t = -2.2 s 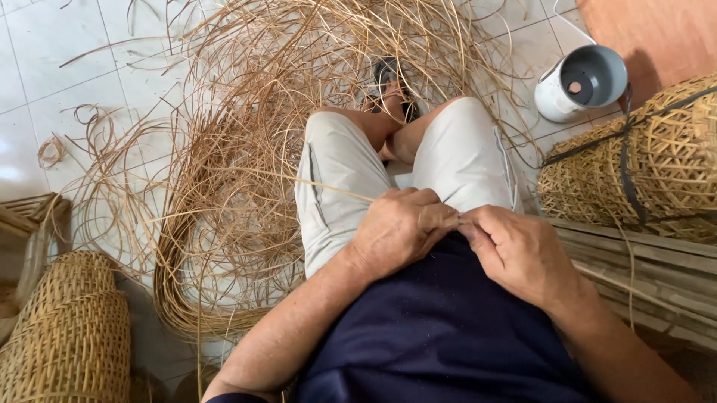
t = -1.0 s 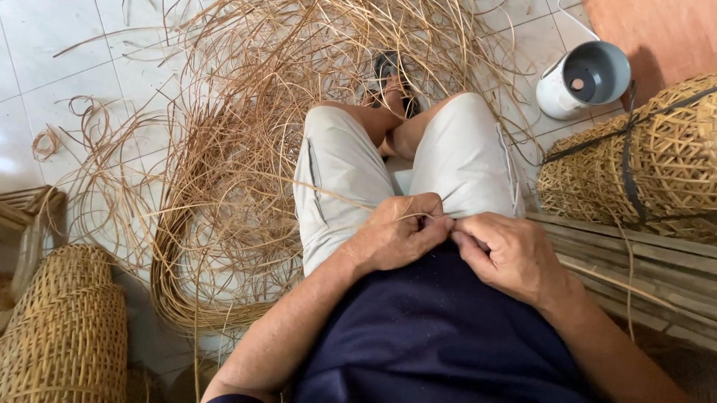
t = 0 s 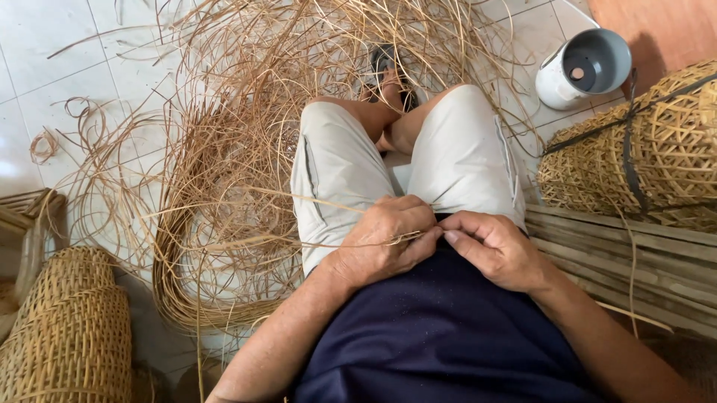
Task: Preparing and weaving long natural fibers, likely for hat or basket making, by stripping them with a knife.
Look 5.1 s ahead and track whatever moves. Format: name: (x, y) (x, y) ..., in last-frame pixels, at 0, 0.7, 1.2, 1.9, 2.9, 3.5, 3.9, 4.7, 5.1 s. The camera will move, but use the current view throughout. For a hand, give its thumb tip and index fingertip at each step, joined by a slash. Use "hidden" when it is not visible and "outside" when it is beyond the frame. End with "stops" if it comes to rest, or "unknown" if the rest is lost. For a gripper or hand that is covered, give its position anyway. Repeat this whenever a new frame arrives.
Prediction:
long tan rattan strip: (439, 227) (441, 235) (443, 240) (422, 253) (443, 201) outside (457, 61) (443, 228) (430, 239)
left hand: (444, 234)/(423, 239) (439, 233)/(420, 244) (445, 238)/(422, 250) (403, 246)/(386, 259) (395, 210)/(398, 218) outside (216, 60)/(222, 62) (449, 225)/(420, 228) (429, 230)/(415, 242)
right hand: (453, 235)/(439, 243) (448, 245)/(444, 245) (448, 253)/(442, 255) (448, 258)/(436, 263) (498, 204)/(484, 210) unknown

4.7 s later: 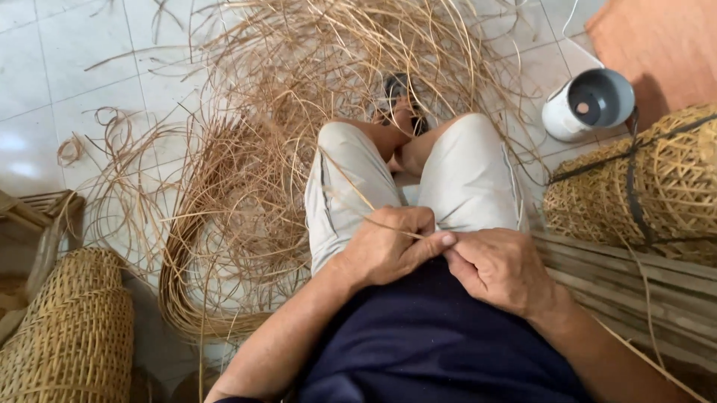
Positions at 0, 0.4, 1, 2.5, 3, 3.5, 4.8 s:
long tan rattan strip: (446, 244) (433, 254) (454, 240) (452, 250) (478, 161) (487, 163) (472, 187)
left hand: (451, 240)/(424, 243) (432, 244)/(418, 256) (455, 237)/(438, 231) (364, 109)/(360, 123) (435, 187)/(432, 190) (446, 192)/(447, 184) (441, 205)/(441, 202)
right hand: (441, 245)/(468, 265) (443, 259)/(438, 256) (456, 252)/(452, 238) outside unknown

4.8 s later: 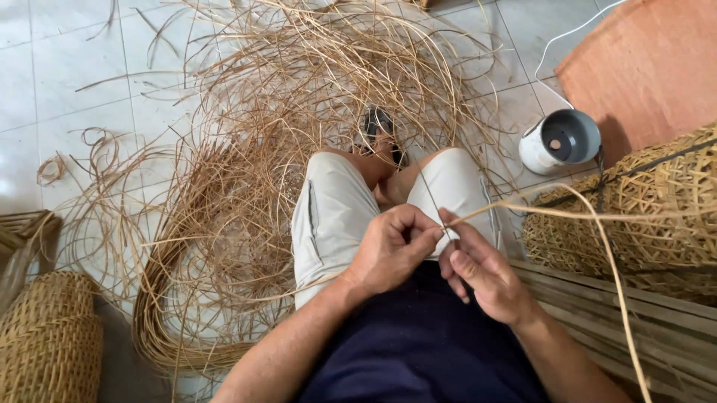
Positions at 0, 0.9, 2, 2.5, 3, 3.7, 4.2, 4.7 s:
long tan rattan strip: (465, 218) (467, 225) (471, 176) (484, 189) (496, 201) (459, 267) (458, 267) (457, 281)
left hand: (436, 235)/(436, 233) (437, 242)/(439, 238) (435, 186)/(431, 186) unknown

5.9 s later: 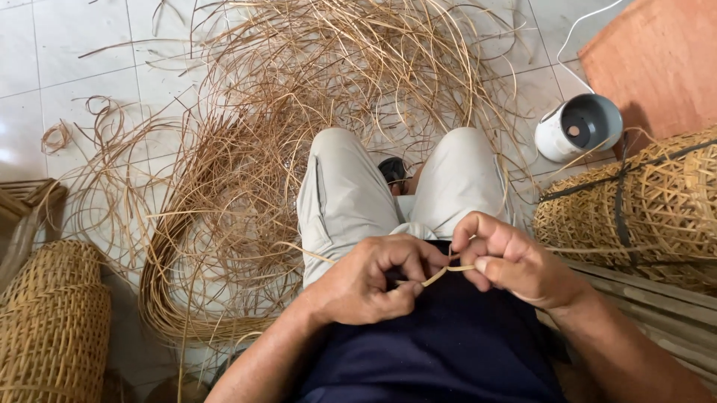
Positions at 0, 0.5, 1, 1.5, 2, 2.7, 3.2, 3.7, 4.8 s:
long tan rattan strip: (446, 270) (432, 243) (371, 202) (423, 239) (438, 238) (422, 233) (437, 247) (431, 232) (462, 233)
left hand: (419, 291)/(416, 291) (350, 279)/(348, 278) (326, 245)/(326, 247) (393, 253)/(388, 253) (414, 240)/(421, 229) (434, 261)/(420, 245) (424, 240)/(420, 239) (385, 198)/(395, 206) (445, 227)/(433, 221)
right hand: (477, 266)/(455, 248) (554, 219)/(544, 198) (694, 64)/(687, 43) (451, 240)/(439, 244) (463, 245)/(442, 253) (439, 262)/(429, 271) (458, 256)/(436, 262) (484, 238)/(458, 242) (451, 239)/(437, 239)

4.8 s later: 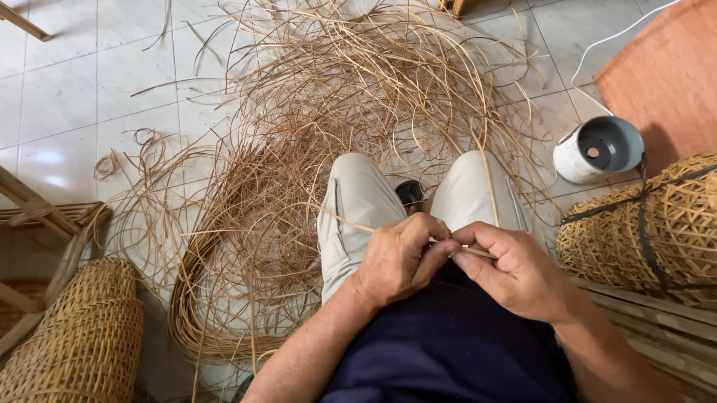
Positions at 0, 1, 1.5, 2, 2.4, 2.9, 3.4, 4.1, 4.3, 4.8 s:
long tan rattan strip: (470, 251) (479, 229) (464, 228) (459, 240) (450, 230) (444, 242) (469, 227) (449, 225) (455, 228) (456, 236)
left hand: (452, 245)/(441, 239) (478, 222)/(453, 205) (480, 232)/(478, 233) (444, 219)/(442, 226) (406, 189)/(411, 201) (406, 153)/(390, 162) (461, 212)/(440, 198) (410, 190)/(422, 198) (427, 193)/(431, 204) (446, 216)/(436, 212)
right hand: (459, 257)/(446, 257) (500, 248)/(475, 251) (491, 250)/(459, 239) (487, 254)/(453, 247) (503, 259)/(470, 252) (503, 262)/(487, 228) (484, 229)/(462, 234) (492, 241)/(461, 236) (499, 239)/(467, 235) (484, 252)/(451, 233)

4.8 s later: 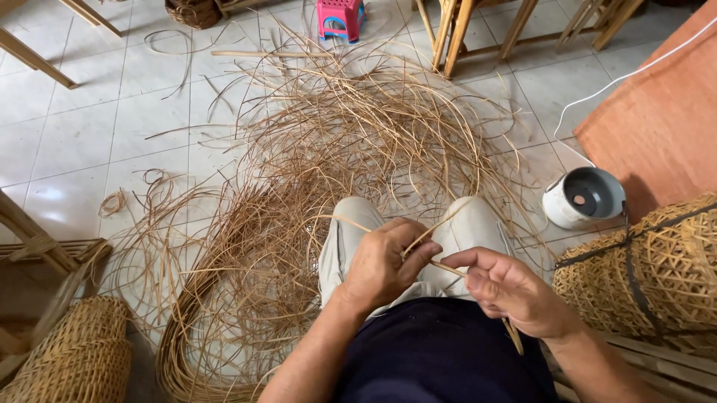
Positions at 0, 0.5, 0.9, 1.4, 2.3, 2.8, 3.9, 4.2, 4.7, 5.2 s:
long tan rattan strip: (446, 268) (448, 255) (461, 254) (480, 243) (457, 259) (489, 235) (441, 218) (455, 254) (469, 272) (448, 275)
left hand: (435, 248)/(427, 245) (411, 248)/(412, 228) (446, 255)/(438, 255) (466, 237)/(462, 235) (461, 228)/(442, 220) (386, 257)/(378, 265) (323, 184)/(324, 191) (394, 227)/(405, 187) (479, 295)/(476, 257) (446, 257)/(461, 261)
right hand: (472, 282)/(441, 266) (485, 274)/(459, 258) (487, 275)/(465, 257) (477, 255)/(470, 230) (469, 270)/(466, 259) (600, 229)/(578, 228) (580, 296)/(557, 291) (504, 282)/(481, 286) (488, 279)/(467, 287) (463, 287)/(441, 268)

